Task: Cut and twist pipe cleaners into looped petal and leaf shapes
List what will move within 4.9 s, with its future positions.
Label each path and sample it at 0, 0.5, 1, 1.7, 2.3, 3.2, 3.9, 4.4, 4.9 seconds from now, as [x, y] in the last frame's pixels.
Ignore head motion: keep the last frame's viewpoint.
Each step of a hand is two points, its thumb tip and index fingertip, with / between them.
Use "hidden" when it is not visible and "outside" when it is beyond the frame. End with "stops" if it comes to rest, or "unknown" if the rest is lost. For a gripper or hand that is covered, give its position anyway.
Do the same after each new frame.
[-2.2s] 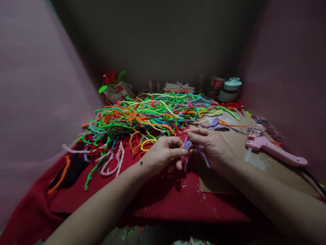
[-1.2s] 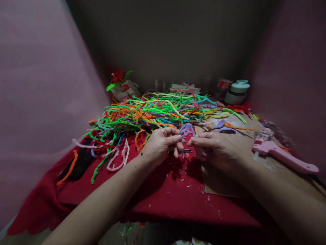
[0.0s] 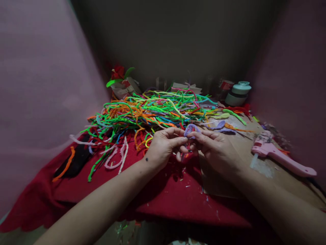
purple pipe cleaner: [191, 130] [194, 138] [196, 139] [193, 134] [194, 136] [188, 136] [186, 140] [191, 135] [193, 141]
left hand: [189, 139]/[189, 137] [195, 144]/[189, 147] [192, 148]/[186, 150] [192, 143]/[190, 146] [191, 142]/[187, 141] [192, 142]/[187, 142] [183, 137]/[184, 141] [193, 129]/[190, 134] [192, 132]/[190, 140]
right hand: [194, 135]/[189, 137] [196, 131]/[195, 134] [201, 129]/[201, 133] [195, 134]/[193, 135] [191, 140]/[190, 143] [189, 139]/[190, 145] [186, 146]/[189, 152] [192, 139]/[197, 149] [193, 143]/[199, 151]

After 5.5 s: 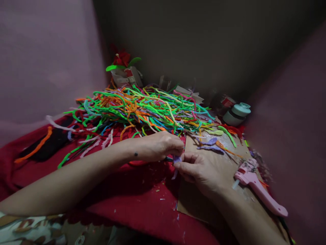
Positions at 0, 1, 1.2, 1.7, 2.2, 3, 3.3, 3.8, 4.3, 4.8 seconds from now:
purple pipe cleaner: [177, 161] [191, 148] [188, 149] [183, 152] [178, 157] [180, 154] [180, 157] [185, 152] [187, 154] [188, 151]
left hand: [175, 153]/[175, 161] [186, 161]/[181, 167] [182, 158]/[182, 161] [185, 158]/[184, 159] [182, 155]/[179, 156] [183, 159]/[185, 159] [181, 156]/[182, 161] [182, 144]/[179, 151] [176, 161]/[175, 165] [187, 162]/[187, 168]
right hand: [175, 164]/[182, 170] [187, 153]/[189, 159] [185, 154]/[187, 161] [179, 163]/[180, 168] [179, 160]/[177, 167] [176, 165]/[177, 171] [175, 165]/[176, 172] [181, 158]/[181, 164] [181, 156]/[185, 165] [186, 153]/[186, 158]

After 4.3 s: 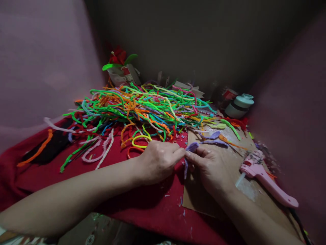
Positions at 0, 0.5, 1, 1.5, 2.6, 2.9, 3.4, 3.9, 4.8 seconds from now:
purple pipe cleaner: [190, 149] [191, 145] [190, 149] [186, 153] [182, 157] [184, 158] [181, 159] [180, 158] [189, 149]
left hand: [179, 157]/[179, 160] [191, 157]/[190, 163] [176, 155]/[176, 156] [189, 155]/[190, 156] [188, 155]/[184, 160] [189, 153]/[187, 151] [182, 150]/[178, 154] [184, 149]/[181, 152] [179, 149]/[177, 153]
right hand: [184, 151]/[189, 160] [188, 148]/[189, 152] [185, 152]/[192, 162] [179, 160]/[182, 169] [176, 164]/[182, 176] [178, 162]/[184, 175] [175, 164]/[181, 176] [179, 160]/[181, 169] [189, 149]/[193, 159]

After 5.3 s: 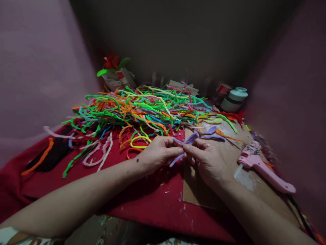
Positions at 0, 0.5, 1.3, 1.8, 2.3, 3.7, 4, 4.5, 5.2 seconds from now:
purple pipe cleaner: [187, 142] [191, 141] [187, 142] [183, 146] [183, 146] [185, 143] [182, 146] [184, 145] [185, 146]
right hand: [185, 144]/[187, 150] [187, 142]/[189, 147] [186, 143]/[188, 151] [190, 139]/[187, 148] [191, 138]/[190, 142] [185, 143]/[186, 149] [187, 141]/[185, 154] [183, 144]/[183, 152] [182, 147]/[184, 157]

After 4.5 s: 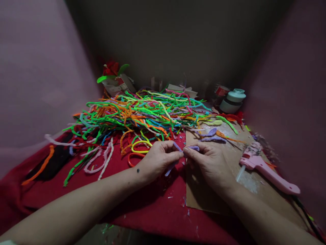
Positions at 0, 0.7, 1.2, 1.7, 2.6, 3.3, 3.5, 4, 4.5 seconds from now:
purple pipe cleaner: [185, 148] [186, 149] [190, 149] [189, 152] [184, 156] [189, 148] [188, 147] [182, 154] [191, 127]
left hand: [186, 154]/[181, 157] [185, 154]/[181, 155] [182, 156]/[185, 157] [182, 157]/[179, 162] [183, 152]/[186, 176] [176, 160]/[175, 163] [177, 155]/[173, 162] [186, 162]/[178, 169] [191, 136]/[184, 143]
right hand: [185, 148]/[185, 156] [183, 151]/[186, 160] [186, 153]/[189, 161] [185, 156]/[187, 161] [185, 157]/[186, 160] [183, 152]/[190, 161] [186, 148]/[187, 158] [188, 150]/[183, 153] [187, 165]/[180, 170]

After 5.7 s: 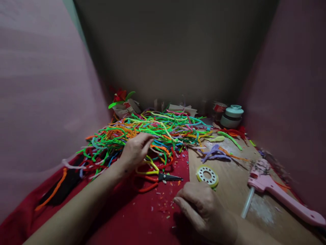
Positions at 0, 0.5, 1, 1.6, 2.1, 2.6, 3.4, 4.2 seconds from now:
purple pipe cleaner: hidden hidden hidden [153, 138] [155, 138] [152, 136] [195, 176] [184, 153]
left hand: [153, 141]/[155, 139] [147, 120]/[149, 118] [153, 129]/[158, 130] [148, 134]/[148, 135] [145, 136]/[146, 137] [140, 132]/[140, 135] [181, 175]/[181, 177] [155, 157]/[158, 158]
right hand: [179, 199]/[182, 213] [180, 196]/[180, 207] [180, 193]/[181, 204] [180, 197]/[182, 208] [181, 195]/[182, 208] [180, 195]/[184, 208] [187, 178]/[180, 164] [223, 142]/[208, 143]

